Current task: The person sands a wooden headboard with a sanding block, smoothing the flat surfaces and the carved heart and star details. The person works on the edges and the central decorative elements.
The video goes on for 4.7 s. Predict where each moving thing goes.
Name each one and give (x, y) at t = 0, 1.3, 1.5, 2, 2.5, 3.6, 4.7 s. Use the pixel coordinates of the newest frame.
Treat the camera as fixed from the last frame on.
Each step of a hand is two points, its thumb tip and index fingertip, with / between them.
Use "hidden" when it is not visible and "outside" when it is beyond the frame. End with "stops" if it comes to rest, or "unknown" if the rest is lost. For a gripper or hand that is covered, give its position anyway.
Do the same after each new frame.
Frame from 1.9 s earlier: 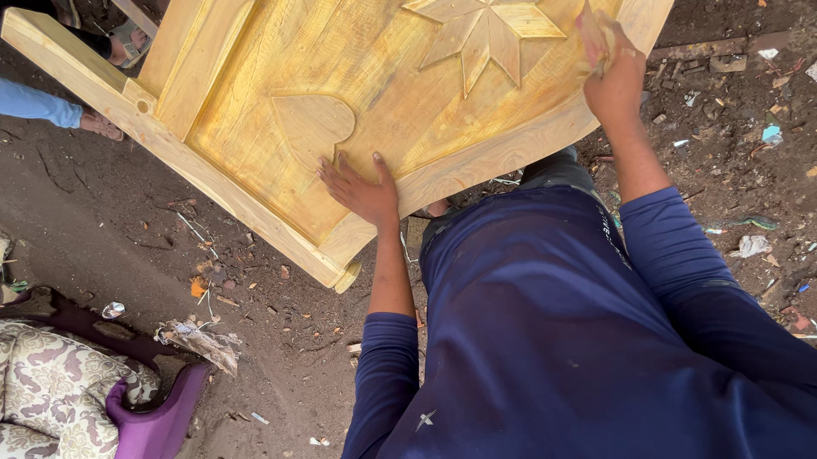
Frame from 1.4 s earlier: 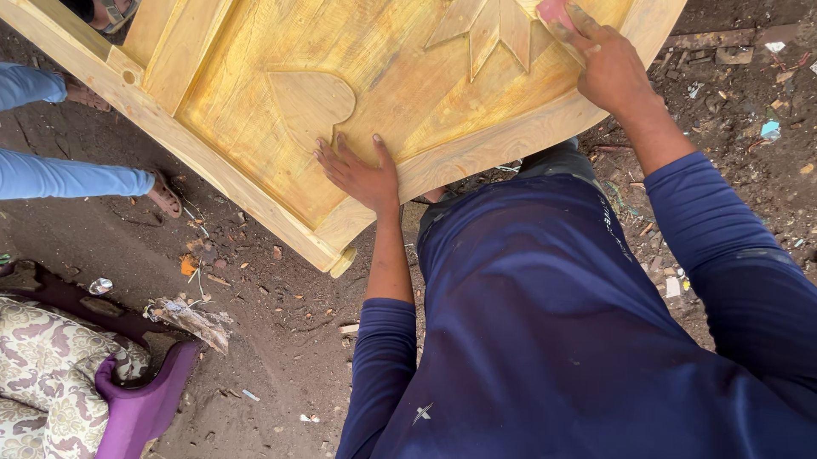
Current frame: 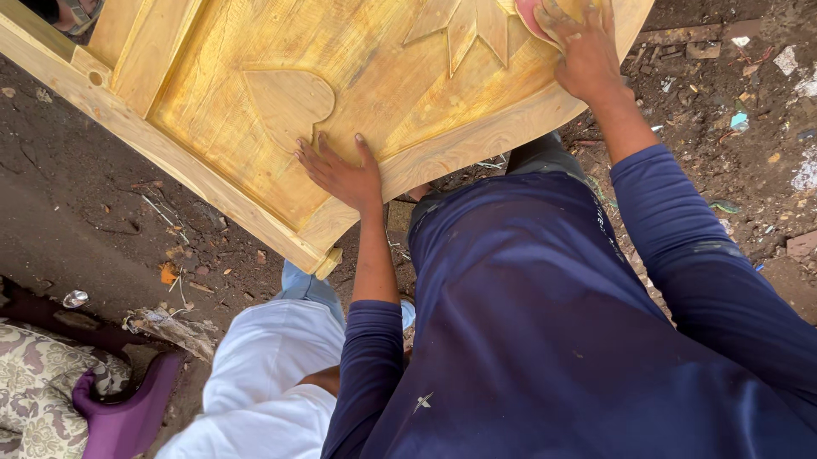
reddish-pink sanding block: (536, 17) (547, 31) (547, 35) (549, 34) (508, 42) (468, 22) outside
left hand: (357, 137)/(318, 135) (362, 157)/(329, 142) (360, 169)/(332, 140) (362, 168)/(331, 140) (361, 154)/(332, 141) stops
right hand: (564, 58)/(538, 16) (571, 60)/(550, 21) (568, 57)/(546, 30) (564, 59)/(541, 13) (506, 95)/(499, 48) (483, 32)/outside outside

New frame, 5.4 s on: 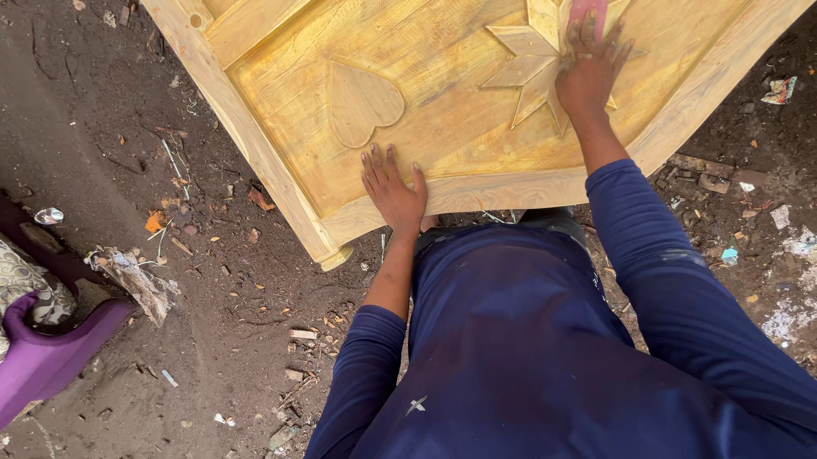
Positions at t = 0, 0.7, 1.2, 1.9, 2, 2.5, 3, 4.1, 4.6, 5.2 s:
reddish-pink sanding block: (586, 18) (542, 51) (529, 36) (569, 57) (578, 61) (611, 34) (558, 57) (539, 47) (587, 21) hidden
right hand: (561, 64)/(568, 26) (547, 81)/(544, 55) (531, 65)/(532, 30) (582, 81)/(583, 54) (583, 89)/(583, 66) (574, 81)/(577, 57) (560, 84)/(560, 55) (551, 79)/(554, 42) (554, 56)/(556, 25) (556, 59)/(553, 35)

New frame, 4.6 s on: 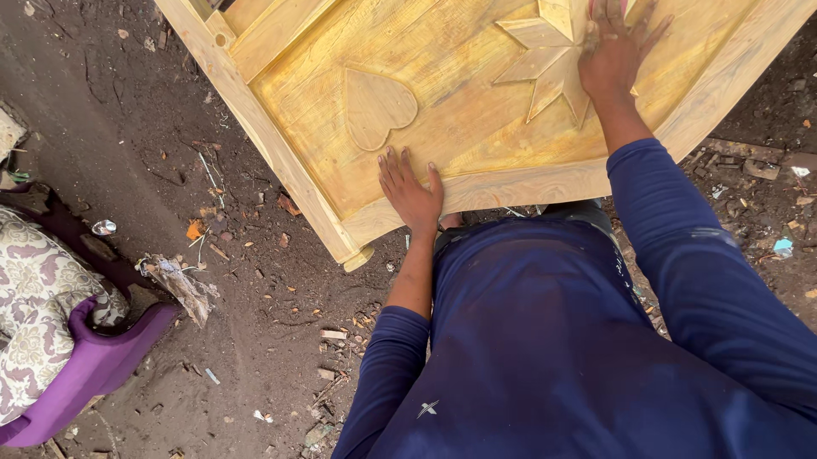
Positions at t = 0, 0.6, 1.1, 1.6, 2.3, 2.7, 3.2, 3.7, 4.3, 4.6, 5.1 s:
reddish-pink sanding block: (603, 8) hidden hidden (617, 62) (630, 92) (530, 119) (501, 155) (488, 174) (509, 179) (508, 176) (507, 171)
left hand: (431, 169)/(405, 151) (429, 170)/(404, 151) (431, 168)/(406, 151) (430, 167)/(405, 151) (431, 168)/(406, 151) (429, 167)/(403, 151) (449, 172)/(406, 152) (479, 187)/(450, 153) (500, 194)/(497, 171) (500, 189)/(496, 173) (497, 178)/(495, 174)
right hand: (569, 46)/(570, 15) (572, 49)/(568, 26) (597, 80)/(587, 60) (596, 100)/(590, 75) (634, 112)/(628, 101) (553, 125)/(548, 124) (527, 167)/(515, 151) (524, 188)/(504, 168) (519, 190)/(507, 167) stops

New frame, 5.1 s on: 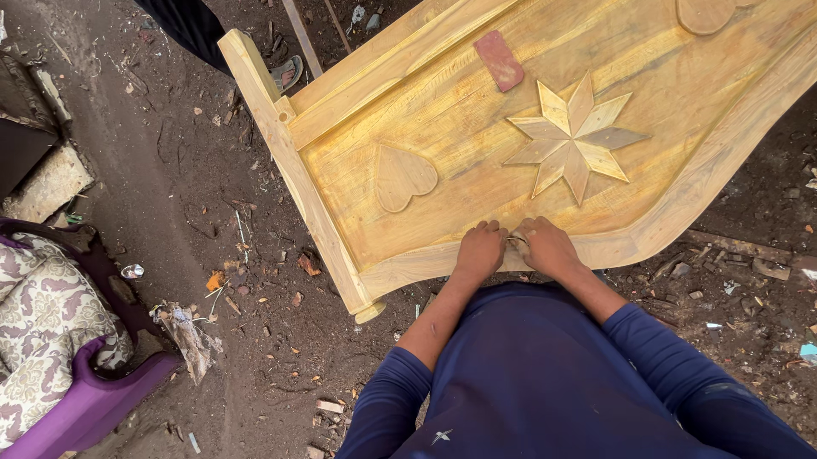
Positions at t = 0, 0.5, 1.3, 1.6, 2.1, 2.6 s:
reddish-pink sanding block: (512, 237) (403, 252) (475, 249) (396, 263) stops
left hand: (502, 242)/(500, 239) (404, 258)/(407, 250) (466, 252)/(472, 240) (392, 263)/(397, 253) (571, 251)/(573, 242) (391, 270)/(391, 263)
right hand: (522, 250)/(516, 235) (423, 262)/(421, 253) (481, 257)/(482, 246) (405, 267)/(405, 262) (589, 256)/(588, 245) (410, 276)/(410, 273)

